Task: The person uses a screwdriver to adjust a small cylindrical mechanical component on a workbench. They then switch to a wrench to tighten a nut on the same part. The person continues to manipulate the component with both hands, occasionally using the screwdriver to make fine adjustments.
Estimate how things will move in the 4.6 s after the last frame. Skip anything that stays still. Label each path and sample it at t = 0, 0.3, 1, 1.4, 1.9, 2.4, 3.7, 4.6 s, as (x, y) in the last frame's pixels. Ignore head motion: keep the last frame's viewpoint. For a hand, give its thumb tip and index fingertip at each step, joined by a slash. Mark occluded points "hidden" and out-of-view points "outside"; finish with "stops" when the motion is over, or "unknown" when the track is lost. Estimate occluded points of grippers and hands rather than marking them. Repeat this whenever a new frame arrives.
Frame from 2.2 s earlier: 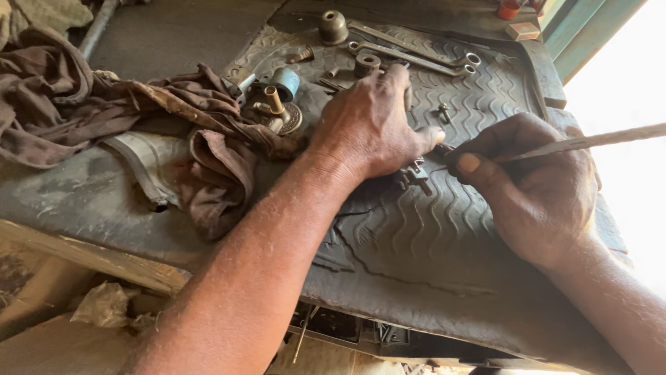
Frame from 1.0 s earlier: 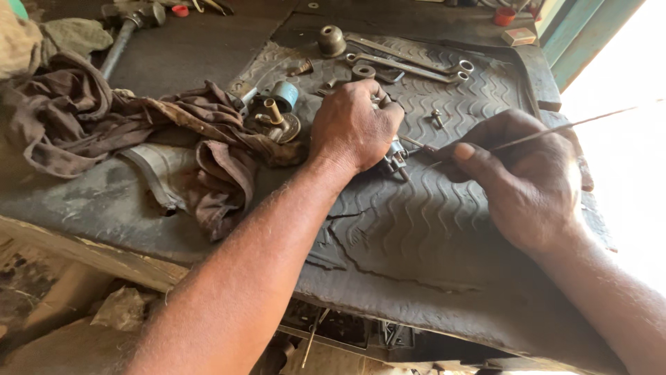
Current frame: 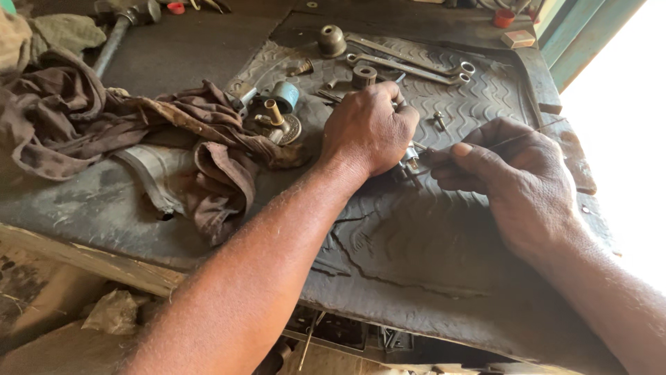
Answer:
long thin metal blade: (507, 142) (541, 122) (524, 122) (518, 124) (508, 134) (486, 140) (504, 135) (528, 130)
right hand: (464, 148)/(462, 153) (462, 145)/(459, 149) (455, 140)/(451, 148) (457, 140)/(455, 145) (445, 147)/(442, 155) (453, 144)/(448, 151) (448, 150)/(442, 163) (458, 149)/(450, 162)

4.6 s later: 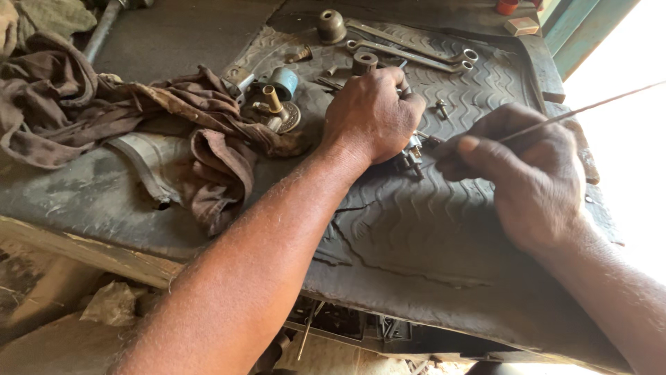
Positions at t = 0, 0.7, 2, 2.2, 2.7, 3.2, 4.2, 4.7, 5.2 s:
long thin metal blade: (545, 123) (503, 135) (494, 138) (501, 137) (530, 129) (524, 129) (528, 125) (512, 134) (543, 124)
cylindrical metal fuel pump: (411, 144) (409, 143) (405, 142) (404, 143) (405, 144) (403, 143) (402, 144) (401, 144) (401, 132)
right hand: (468, 143)/(458, 156) (468, 139)/(461, 146) (452, 154)/(440, 170) (455, 146)/(440, 162) (449, 151)/(441, 166) (442, 159)/(436, 164) (450, 145)/(440, 159) (438, 160)/(432, 165) (476, 132)/(468, 128)

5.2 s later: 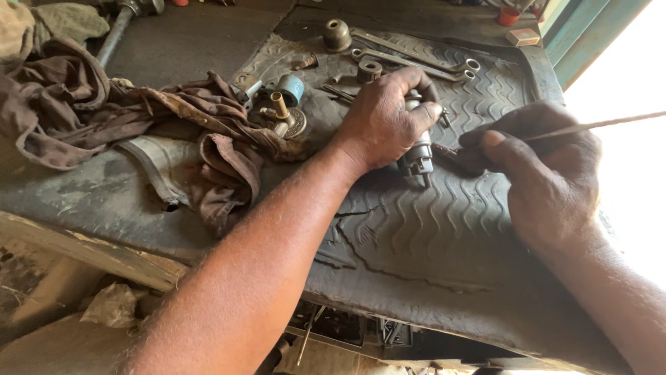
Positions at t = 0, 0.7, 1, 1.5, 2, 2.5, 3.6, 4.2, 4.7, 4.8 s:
long thin metal blade: (562, 131) (553, 127) (550, 129) (551, 129) (564, 128) (562, 136) (547, 138) (557, 138) (557, 142) (564, 149)
left hand: (438, 107)/(431, 103) (408, 75)/(407, 71) (404, 84)/(409, 91) stops
right hand: (494, 139)/(486, 135) (476, 151)/(474, 148) (471, 148)/(471, 154) (470, 144)/(472, 151) (474, 147)/(475, 150) (472, 155)/(474, 154) (479, 149)/(476, 150) (468, 158)/(468, 159) (466, 158)/(464, 157) (462, 176)/(459, 170)

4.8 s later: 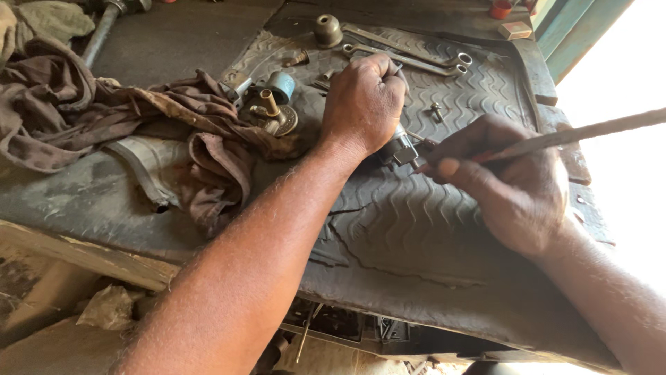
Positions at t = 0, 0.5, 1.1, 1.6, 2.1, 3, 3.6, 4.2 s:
long thin metal blade: (547, 141) (547, 136) (522, 130) (541, 128) (542, 133) (548, 138) (534, 125) (541, 126)
right hand: (449, 169)/(446, 164) (453, 158)/(450, 158) (456, 143)/(457, 149) (453, 150)/(451, 156) (452, 162)/(443, 159) (457, 155)/(453, 152) (451, 160)/(443, 161) (466, 146)/(450, 157)

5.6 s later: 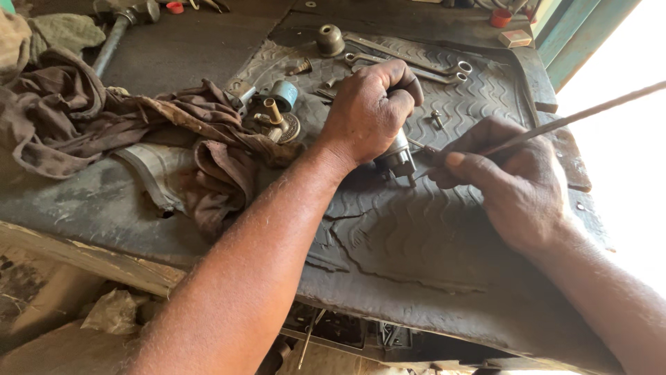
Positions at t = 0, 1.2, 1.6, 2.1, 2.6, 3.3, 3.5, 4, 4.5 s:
long thin metal blade: (539, 131) (551, 142) (561, 132) (562, 133) (560, 137) (562, 143) (563, 137) (563, 147) (560, 150)
left hand: (406, 96)/(414, 102) (420, 82)/(419, 58) (409, 98)/(407, 96) (401, 89)/(399, 98) (398, 90)/(396, 98) (402, 88)/(400, 97) stops
right hand: (456, 160)/(451, 167) (426, 175)/(432, 161) (469, 143)/(471, 125) (478, 139)/(473, 154) (479, 139)/(469, 150) (464, 156)/(454, 168) (479, 137)/(470, 155) (475, 152)/(464, 159) (456, 168)/(447, 173)

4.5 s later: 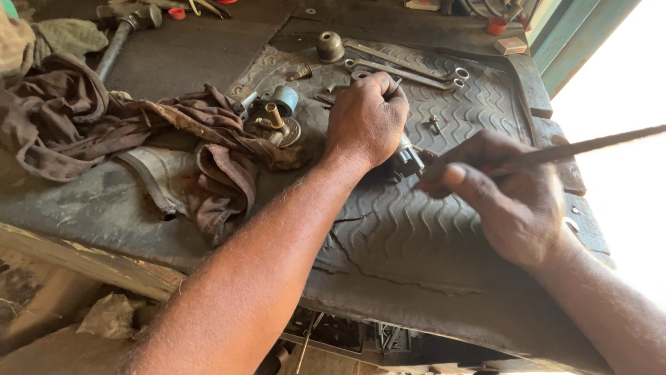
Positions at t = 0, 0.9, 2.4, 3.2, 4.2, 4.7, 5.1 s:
long thin metal blade: (546, 155) (551, 144) (546, 137) stops
right hand: (449, 171)/(441, 176) (470, 151)/(456, 165) (474, 138)/(458, 157) (481, 136)/(467, 152) (475, 142)/(459, 161) (473, 151)/(454, 164) (476, 145)/(459, 162)

